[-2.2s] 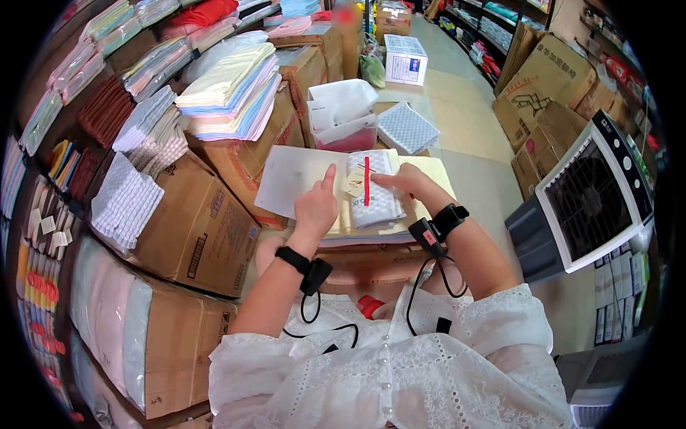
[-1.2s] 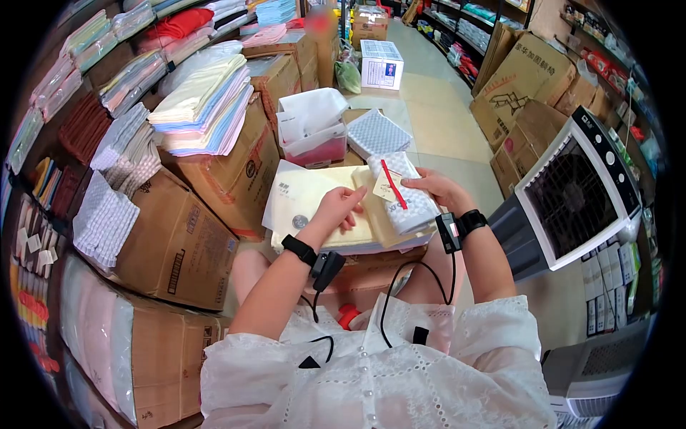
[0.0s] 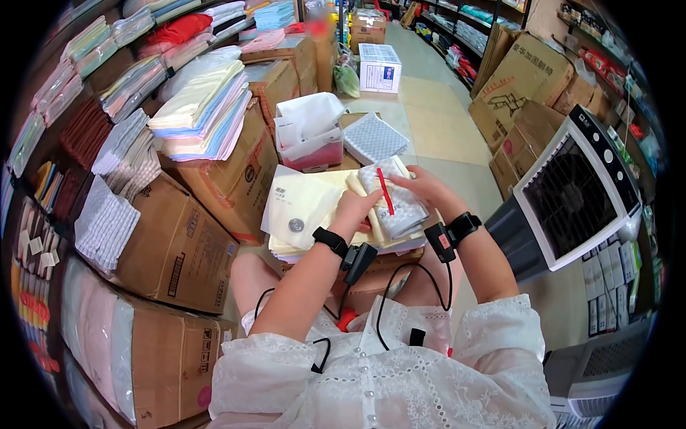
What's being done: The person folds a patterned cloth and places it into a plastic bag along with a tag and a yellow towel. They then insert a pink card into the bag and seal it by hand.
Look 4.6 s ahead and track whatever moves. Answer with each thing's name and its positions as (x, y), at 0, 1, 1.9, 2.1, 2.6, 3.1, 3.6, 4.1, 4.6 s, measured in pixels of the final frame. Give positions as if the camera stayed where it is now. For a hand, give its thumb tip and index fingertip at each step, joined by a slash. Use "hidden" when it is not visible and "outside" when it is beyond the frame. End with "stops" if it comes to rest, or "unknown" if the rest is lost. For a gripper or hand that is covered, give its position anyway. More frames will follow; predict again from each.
left hand: (383, 190)/(373, 201) (373, 185)/(375, 201) (372, 185)/(374, 200) (369, 187)/(374, 200) (367, 186)/(368, 200) (374, 185)/(369, 195) (379, 190)/(378, 197) (382, 188)/(377, 195) (392, 197)/(379, 195)
right hand: (393, 176)/(403, 174) (390, 183)/(402, 171) (385, 195)/(385, 191) (379, 192)/(384, 189) (378, 175)/(379, 174) (399, 220)/(397, 212) (396, 206)/(396, 202) (404, 181)/(404, 185) (405, 184)/(407, 189)

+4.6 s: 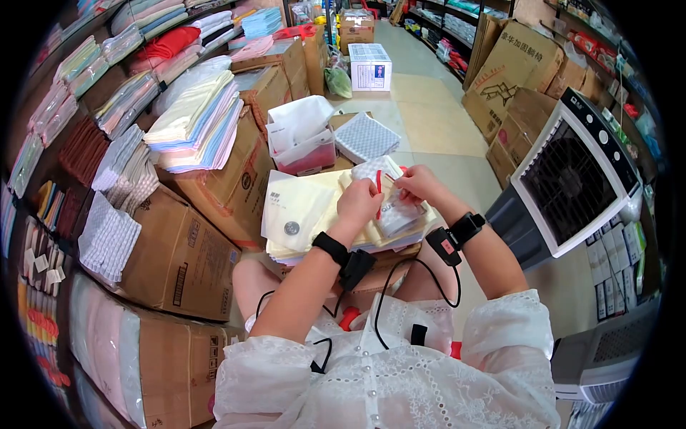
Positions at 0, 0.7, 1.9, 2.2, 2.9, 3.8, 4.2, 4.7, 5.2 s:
left hand: (384, 194)/(371, 193) (377, 190)/(368, 191) (378, 184)/(369, 190) (384, 195)/(378, 181) (378, 180)/(371, 183) (375, 183)/(368, 191) (374, 184)/(367, 186) (379, 185)/(371, 189) (379, 187)/(368, 191)
right hand: (396, 180)/(399, 186) (394, 196)/(394, 186) (393, 174)/(399, 172) (392, 187)/(414, 187) (391, 187)/(405, 189) (388, 168)/(407, 171) (375, 173)/(381, 178) (392, 176)/(410, 186) (389, 186)/(407, 190)

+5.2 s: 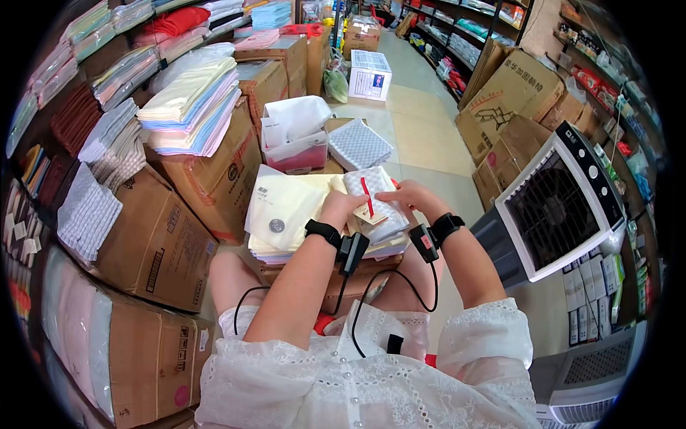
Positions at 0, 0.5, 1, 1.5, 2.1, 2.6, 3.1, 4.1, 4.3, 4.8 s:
patterned cloth and yellow towel bundle with red-ribbon tag: (375, 204) (371, 200) (365, 195) (372, 187) (388, 198) (389, 204) (385, 200) (392, 196) (401, 193) (336, 207)
frosted plastic bag: (283, 208) (283, 208) (283, 208) (283, 208) (283, 208) (281, 203) (283, 199) (298, 189) (293, 189) (286, 187)
left hand: (369, 195)/(356, 197) (364, 198)/(355, 195) (366, 200)/(347, 194) (375, 186)/(359, 183) (371, 178)/(381, 205) (304, 212)/(291, 205) (299, 219)/(291, 219) (332, 222)/(319, 225) (328, 212)/(321, 218) (326, 221)/(323, 221)
right hand: (379, 195)/(396, 201) (375, 195)/(387, 181) (373, 198)/(379, 178) (381, 186)/(387, 186) (376, 215)/(388, 191) (390, 206)/(393, 195) (388, 209)/(392, 194) (393, 202)/(402, 193) (400, 193)/(409, 185) (340, 212)/(347, 186)

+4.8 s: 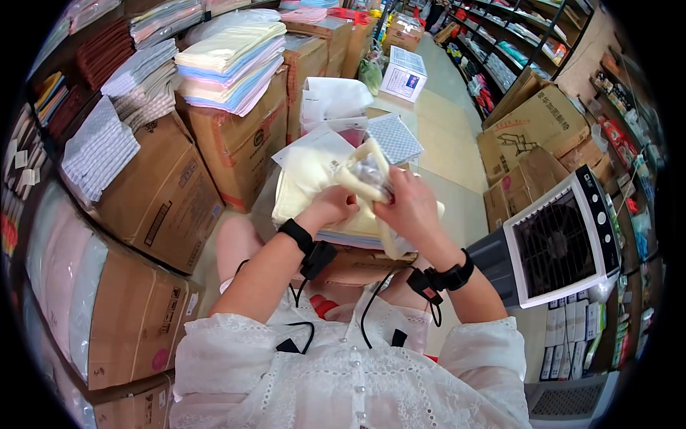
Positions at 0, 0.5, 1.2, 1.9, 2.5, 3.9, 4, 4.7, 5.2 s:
patterned cloth and yellow towel bundle with red-ribbon tag: (377, 193) (382, 210) (393, 209) (390, 199) (357, 247) (377, 197) (378, 199) (393, 200) (401, 204)
frosted plastic bag: (316, 163) (318, 166) (335, 169) (366, 132) (286, 254) (355, 152) (359, 152) (393, 134) (412, 140)
left hand: (354, 205)/(350, 205) (344, 182)/(342, 187) (366, 193)/(365, 190) (366, 214)/(366, 210) (357, 200)/(363, 205) (356, 222)/(357, 216) (361, 221)/(361, 213) (359, 202)/(354, 190) (372, 201)/(378, 192)
right hand: (380, 199)/(392, 175) (384, 219)/(387, 195) (384, 211)/(384, 198) (398, 193)/(406, 168) (382, 254)/(365, 222) (390, 193)/(384, 183) (394, 189)/(383, 183) (398, 192)/(377, 185) (406, 207)/(387, 198)

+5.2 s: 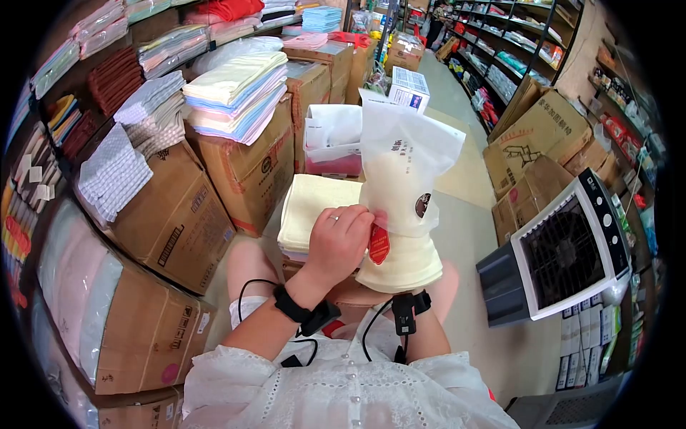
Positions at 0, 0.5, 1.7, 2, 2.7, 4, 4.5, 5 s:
patterned cloth and yellow towel bundle with red-ribbon tag: (398, 225) (385, 213) (342, 218) (345, 214) (339, 214) (341, 210) stops
frosted plastic bag: (405, 163) (385, 155) (335, 170) (332, 165) (330, 159) (338, 176) stops
left hand: (365, 224)/(369, 215) (356, 226)/(357, 208) (352, 221)/(345, 207) (348, 218)/(344, 205) (332, 209)/(331, 200) (346, 200)/(342, 206) (314, 202)/(308, 195) (321, 199)/(314, 202)
right hand: (402, 228)/(385, 221) (401, 205)/(388, 199) (357, 225)/(353, 210) (373, 216)/(381, 208) (373, 228)/(370, 223) (335, 239)/(332, 222) (344, 238)/(338, 222) (334, 250)/(338, 224)

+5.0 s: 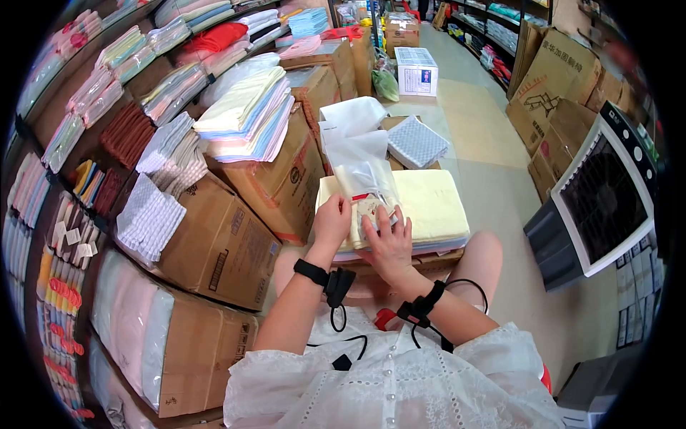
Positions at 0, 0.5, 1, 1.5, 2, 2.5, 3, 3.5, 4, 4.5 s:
patterned cloth and yellow towel bundle with red-ribbon tag: (369, 201) (367, 200) (362, 202) (358, 195) (355, 196) (353, 196) (351, 192) (355, 194) stops
frosted plastic bag: (360, 172) (358, 175) (348, 181) (342, 181) (341, 183) (342, 183) (343, 180) (345, 184) (351, 183) (350, 184)
left hand: (347, 197)/(342, 201) (347, 201)/(346, 209) (350, 220)/(343, 221) (353, 209)/(350, 203) (354, 208)/(350, 207) (352, 216)/(351, 212) (354, 215)/(353, 204) (371, 227)/(367, 214) (378, 224)/(370, 213) (376, 225)/(370, 214)
right hand: (370, 244)/(367, 218) (382, 231)/(377, 211) (379, 229)/(370, 213) (377, 224)/(370, 215) (360, 213)/(363, 209) (356, 227)/(357, 192) (361, 229)/(361, 196) (381, 219)/(376, 209) (388, 193)/(390, 181) (399, 207)/(399, 196)

